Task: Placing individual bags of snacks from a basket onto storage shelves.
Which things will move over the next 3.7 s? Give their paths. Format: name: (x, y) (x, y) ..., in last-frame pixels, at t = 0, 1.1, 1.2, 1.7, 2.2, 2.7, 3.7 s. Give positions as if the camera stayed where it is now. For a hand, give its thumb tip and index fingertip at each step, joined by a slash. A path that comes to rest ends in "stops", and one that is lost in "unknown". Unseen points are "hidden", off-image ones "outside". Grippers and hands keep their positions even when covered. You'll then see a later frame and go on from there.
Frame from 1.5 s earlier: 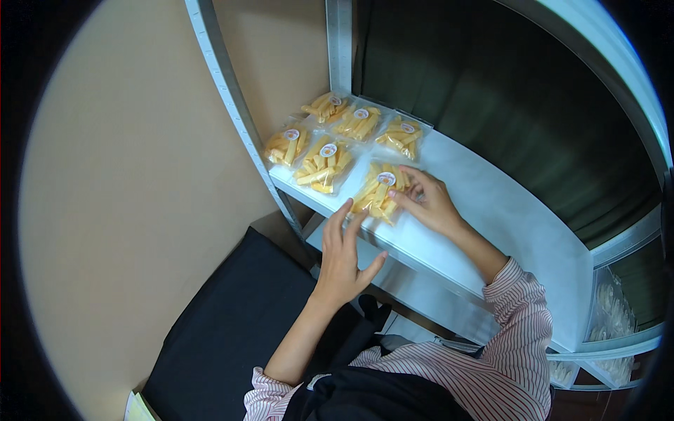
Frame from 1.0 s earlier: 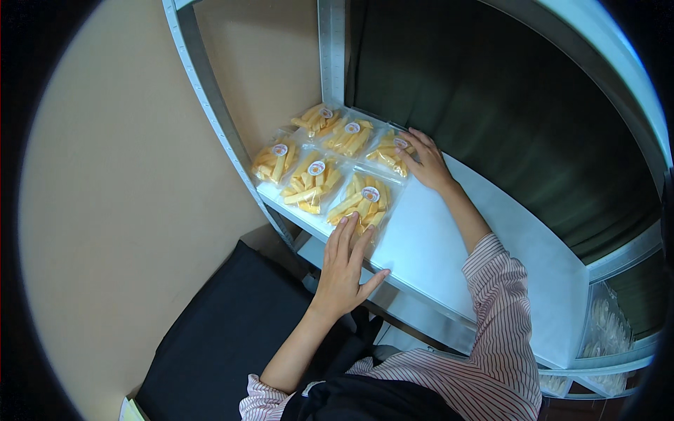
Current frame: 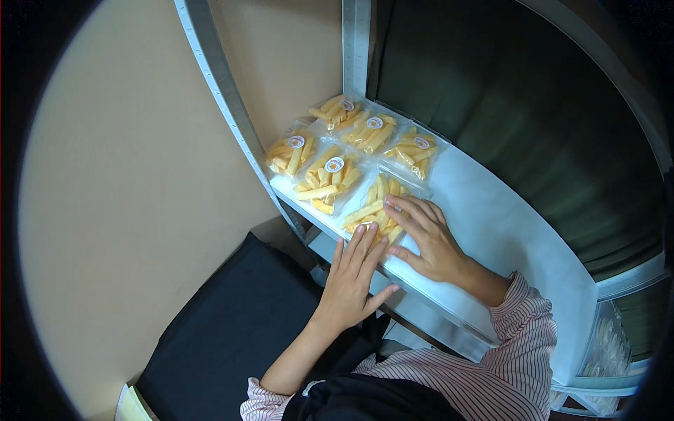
left hand: (396, 287)/(385, 240) (355, 246)/(323, 202) (328, 207)/(296, 168) (338, 175)/(310, 147) (329, 175)/(305, 148) (310, 229)/(276, 172) (380, 420)/(388, 400)
right hand: (391, 250)/(389, 207) (338, 114)/(336, 98) (330, 105)/(337, 93) (322, 117)/(331, 102) (326, 117)/(335, 98) (391, 124)/(401, 86) outside

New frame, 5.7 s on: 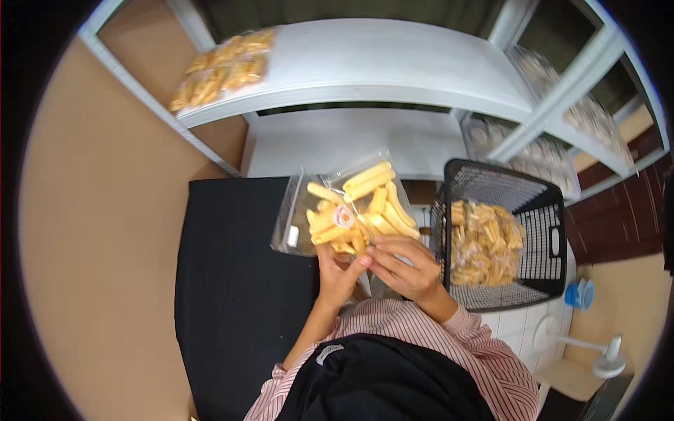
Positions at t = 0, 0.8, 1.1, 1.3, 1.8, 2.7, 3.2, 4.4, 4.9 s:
clear bag of yellow snack sticks: (377, 200) (315, 32) (295, 34) (294, 34) (287, 30) stops
clear bag of yellow snack sticks: (321, 221) (273, 191) (266, 193) (269, 189) (256, 125) (289, 61) (283, 63) stops
left hand: (366, 255)/(333, 220) (285, 195)/(275, 190) (278, 198)/(269, 194) (280, 194)/(271, 189) (259, 143)/(256, 134) (275, 140)/(258, 130) (273, 183)/(259, 169) (447, 275)/(433, 249) (434, 277)/(425, 244)
right hand: (372, 258)/(373, 250) (324, 28)/(330, 25) (306, 34)/(306, 31) (305, 35)/(305, 33) (279, 65)/(283, 49) (286, 70)/(307, 51) (302, 82)/(321, 57) (467, 278)/(474, 273) (479, 276)/(488, 262)

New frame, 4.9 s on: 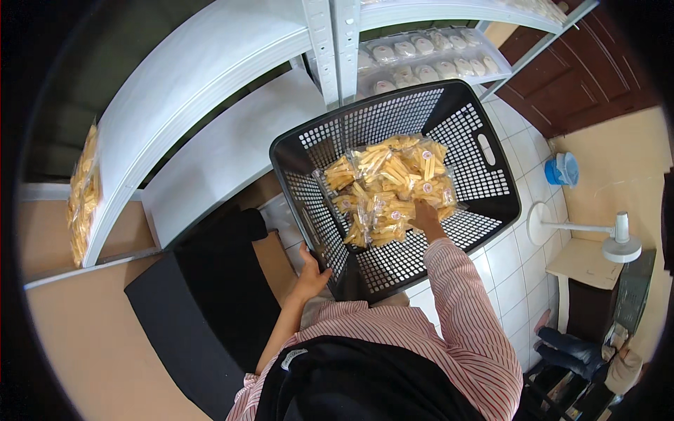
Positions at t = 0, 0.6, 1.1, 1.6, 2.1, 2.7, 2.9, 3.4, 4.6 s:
clear bag of yellow snack sticks: hidden (325, 233) (253, 254) (218, 232) (105, 112) (110, 118) (108, 123) (96, 134) (96, 134)
left hand: (329, 268)/(303, 239) (323, 285)/(295, 240) (260, 280)/(255, 256) (237, 274)/(219, 248) (192, 286)/(178, 285) (195, 287)/(186, 287) (196, 288)/(187, 288) (200, 287)/(187, 284) (293, 277)/(279, 256)
right hand: (410, 222)/(415, 201) (350, 216)/(348, 194) (261, 231)/(263, 198) (227, 253)/(221, 229) (106, 112)/(121, 89) (110, 111)/(123, 88) (106, 115)/(121, 95) (189, 142)/(186, 141) (419, 226)/(419, 222)

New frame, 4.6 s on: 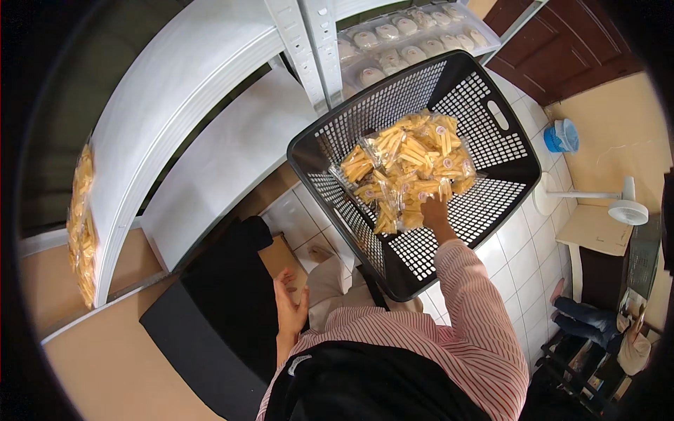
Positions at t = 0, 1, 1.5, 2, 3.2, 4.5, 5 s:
clear bag of yellow snack sticks: hidden (125, 254) (103, 208) (100, 211) hidden hidden hidden
left hand: (305, 289)/(288, 270) (148, 259)/(131, 229) (98, 242)/(86, 233) (97, 246)/(86, 236) (182, 199)/(140, 188) stops
right hand: (426, 214)/(425, 210) (145, 253)/(129, 204) (99, 205)/(102, 171) (97, 211)/(104, 173) (400, 227)/(405, 225) (408, 207)/(400, 197) (393, 206)/(390, 201)

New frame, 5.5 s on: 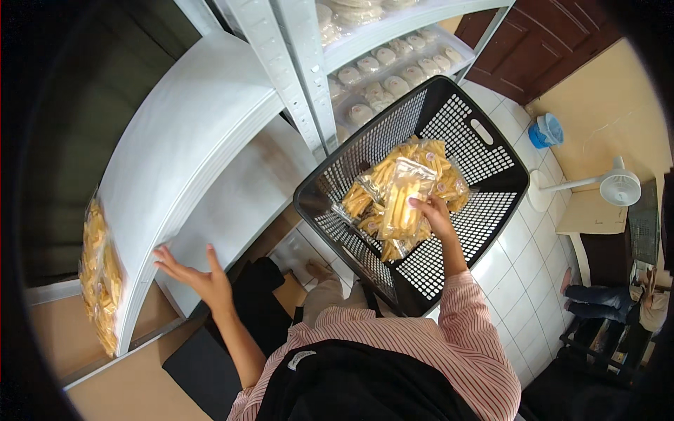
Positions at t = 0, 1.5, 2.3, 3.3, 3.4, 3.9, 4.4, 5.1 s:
clear bag of yellow snack sticks: hidden (117, 182) (104, 197) stops
clear bag of yellow snack sticks: (406, 202) (153, 299) (120, 238) (119, 255) stops
left hand: (207, 248)/(161, 248) (170, 317)/(149, 304) (127, 286)/(104, 275) (138, 297)/(109, 298) (162, 287)/(131, 288) (209, 219)/(159, 214) (204, 217)/(153, 221) (203, 214)/(151, 225)
right hand: (412, 199)/(418, 196) (111, 188)/(120, 155) (126, 247)/(122, 197) (136, 252)/(127, 224) (164, 242)/(154, 220) (408, 209)/(418, 197) (410, 202)/(411, 177) (387, 201)/(382, 190)

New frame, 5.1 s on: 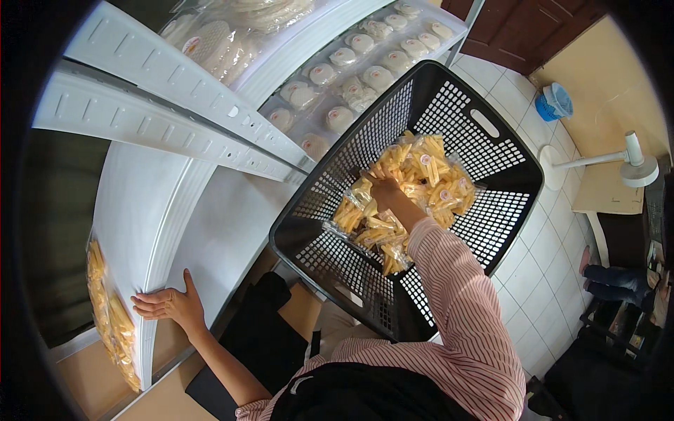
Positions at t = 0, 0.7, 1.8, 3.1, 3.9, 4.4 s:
clear bag of yellow snack sticks: hidden (375, 226) (115, 183) (90, 253) stops
clear bag of yellow snack sticks: hidden (333, 242) (165, 366) (106, 314) (114, 307) (113, 305)
left hand: (183, 268)/(136, 296) (258, 285)/(208, 259) (185, 367)/(167, 355) (147, 366)/(115, 347) (153, 339)/(123, 328) (137, 327)/(113, 323)
right hand: (383, 210)/(377, 197) (382, 251)/(361, 216) (91, 207)/(108, 179) (115, 300)/(109, 264) (124, 290)/(110, 256) (177, 288)/(162, 266)

